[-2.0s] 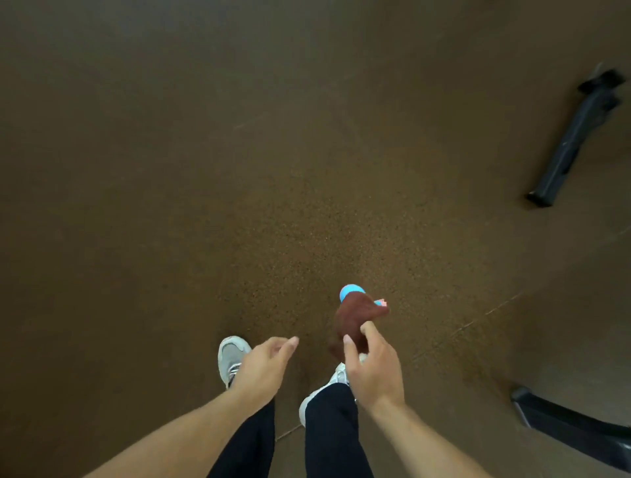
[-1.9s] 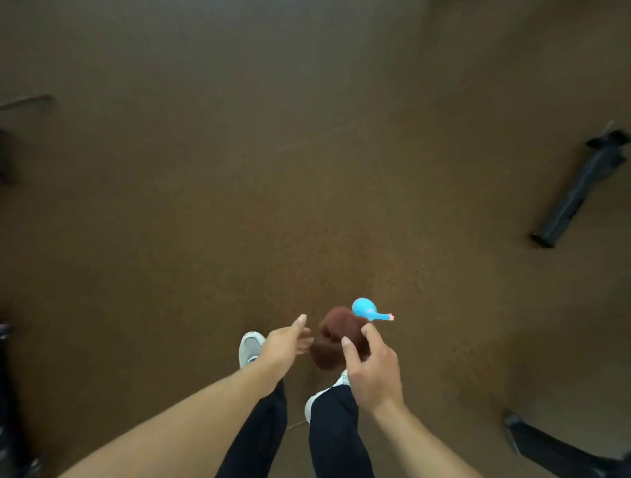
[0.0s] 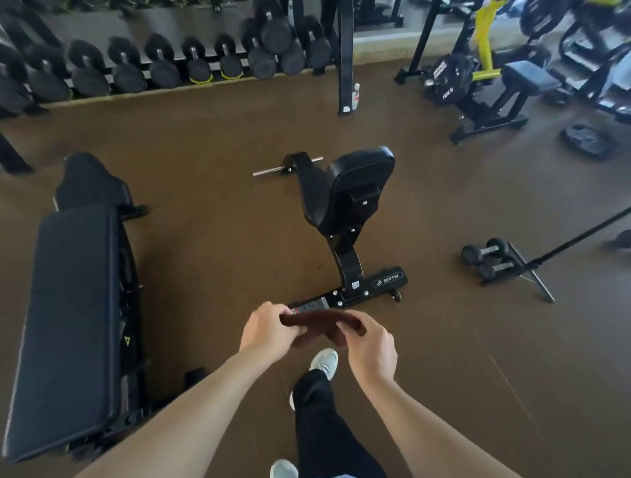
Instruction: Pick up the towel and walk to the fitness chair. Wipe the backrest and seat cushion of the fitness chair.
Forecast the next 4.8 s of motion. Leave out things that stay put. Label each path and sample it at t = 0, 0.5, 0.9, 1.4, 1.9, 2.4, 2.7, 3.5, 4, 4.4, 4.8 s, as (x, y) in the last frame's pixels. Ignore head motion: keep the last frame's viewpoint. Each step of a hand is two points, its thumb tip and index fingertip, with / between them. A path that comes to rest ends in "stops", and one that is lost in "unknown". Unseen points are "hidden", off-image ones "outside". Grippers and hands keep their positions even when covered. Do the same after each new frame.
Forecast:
brown towel: (321, 323) (361, 147) (359, 149) (353, 151) (350, 150) (338, 115) (335, 99) (373, 151) (375, 142) (365, 171) (344, 178)
left hand: (307, 327)/(298, 324) (335, 164)/(342, 160) (311, 150)/(315, 150) (309, 137)/(317, 139) (355, 136)/(366, 137) (344, 109)/(338, 113) (358, 89)/(355, 97) (350, 151)/(364, 155) (357, 146)/(368, 148) (351, 147)/(359, 149) (349, 144)/(359, 148)
right hand: (343, 320)/(341, 315) (369, 148)/(379, 139) (333, 152)/(361, 141) (352, 144)/(378, 153) (363, 149)/(368, 151) (348, 110)/(350, 108) (361, 98)/(361, 94) (379, 149)/(391, 156) (363, 142)/(371, 145) (376, 161)/(386, 169) (341, 178)/(356, 175)

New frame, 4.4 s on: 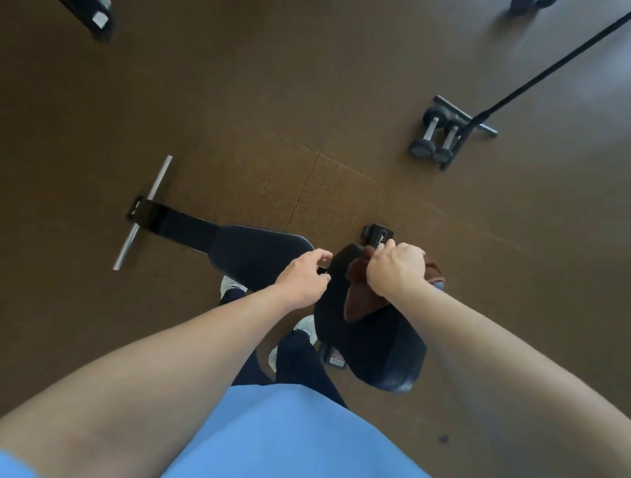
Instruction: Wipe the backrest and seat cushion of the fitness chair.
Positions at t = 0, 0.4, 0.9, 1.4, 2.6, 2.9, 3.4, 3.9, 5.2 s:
brown towel: (373, 286) (356, 319) (335, 314) (333, 267) (235, 255) (242, 243) (242, 227) (305, 246) (285, 250)
left hand: (327, 273)/(332, 253) (308, 256)/(320, 239) (295, 262)/(306, 247) (259, 272)/(270, 260) (217, 260)/(219, 265) (193, 242)/(201, 229) (219, 212)/(225, 202) (251, 255)/(262, 220) (267, 241)/(263, 221)
right hand: (378, 263)/(390, 249) (348, 318)/(353, 284) (316, 348)/(317, 317) (313, 271)/(327, 262) (237, 253)/(261, 250) (244, 227)/(267, 229) (207, 226)/(218, 217) (315, 246)/(320, 250) (284, 241)/(309, 241)

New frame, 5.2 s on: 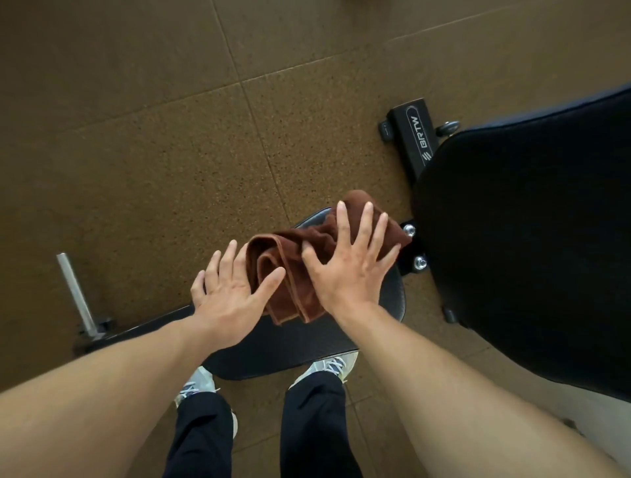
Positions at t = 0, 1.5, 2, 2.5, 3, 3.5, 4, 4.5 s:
brown towel: (320, 254) (194, 326) (375, 330) (276, 335) (357, 299) (268, 326) (241, 347) (216, 324)
left hand: (281, 271)/(246, 241) (124, 410)/(124, 372) (221, 374)/(205, 323) (213, 376)/(209, 318) (232, 359)/(232, 299) (180, 391)/(200, 337) (170, 436)/(123, 390) (183, 409)/(139, 361)
right hand: (307, 243)/(344, 206) (197, 356)/(184, 327) (370, 333)/(403, 308) (283, 380)/(260, 339) (392, 306)/(415, 305) (284, 354)/(304, 346) (224, 376)/(222, 337) (177, 338)/(168, 292)

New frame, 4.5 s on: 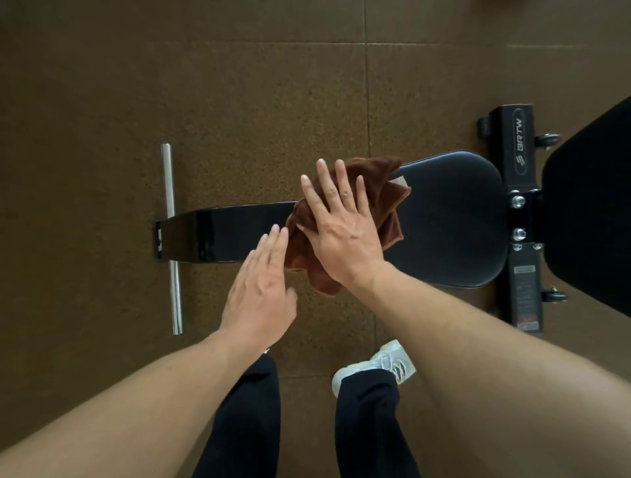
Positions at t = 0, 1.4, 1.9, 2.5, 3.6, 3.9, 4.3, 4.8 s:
brown towel: (343, 217) (470, 229) (362, 238) outside hidden outside outside outside
left hand: (291, 283)/(278, 221) (399, 269)/(383, 170) (297, 254)/(304, 220) outside unknown
right hand: (306, 218)/(312, 175) (490, 264)/(517, 244) (348, 257)/(347, 275) outside unknown

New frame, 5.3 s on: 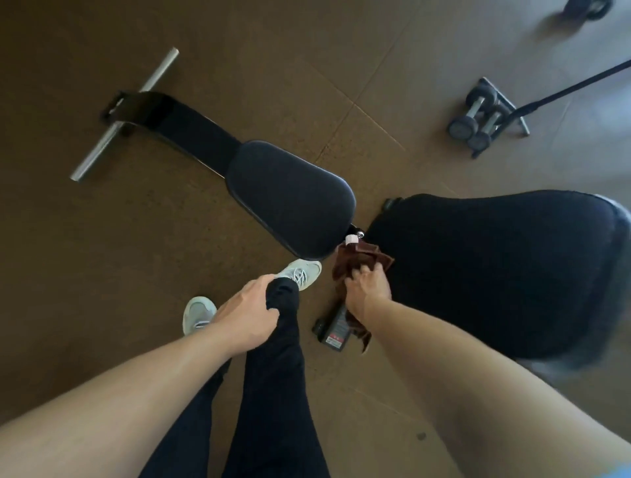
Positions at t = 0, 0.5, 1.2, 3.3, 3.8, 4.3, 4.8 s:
brown towel: (358, 276) (595, 336) (571, 224) (587, 222) (559, 307) (387, 264) (369, 280)
left hand: (275, 306)/(274, 270) (429, 396)/(437, 325) (567, 274)/(526, 252) outside/(573, 241) (437, 399)/(401, 349) (339, 324)/(328, 303) (267, 401)/(262, 385)
right hand: (352, 288)/(353, 274) (611, 357)/(590, 304) outside/(613, 183) (622, 192)/(587, 186) (491, 360)/(482, 331) (368, 309)/(353, 283) (361, 314)/(352, 296)

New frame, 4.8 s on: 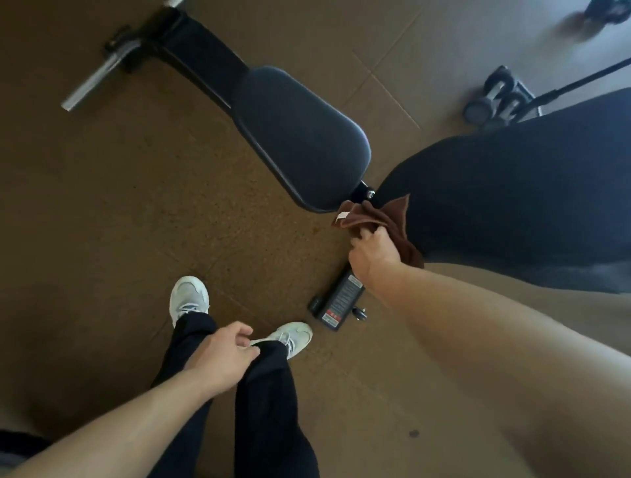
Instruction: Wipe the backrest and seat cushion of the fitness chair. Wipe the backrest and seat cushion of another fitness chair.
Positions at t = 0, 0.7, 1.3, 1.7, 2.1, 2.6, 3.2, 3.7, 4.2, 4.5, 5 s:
brown towel: (383, 227) outside outside (608, 159) (262, 18) outside hidden hidden hidden outside outside
left hand: (258, 346)/(254, 332) (476, 376)/(452, 324) (597, 203)/(582, 158) (546, 135)/(522, 111) outside/(216, 114) unknown
right hand: (371, 263)/(362, 246) (630, 284)/(619, 206) outside outside/(598, 63) (300, 52)/outside unknown

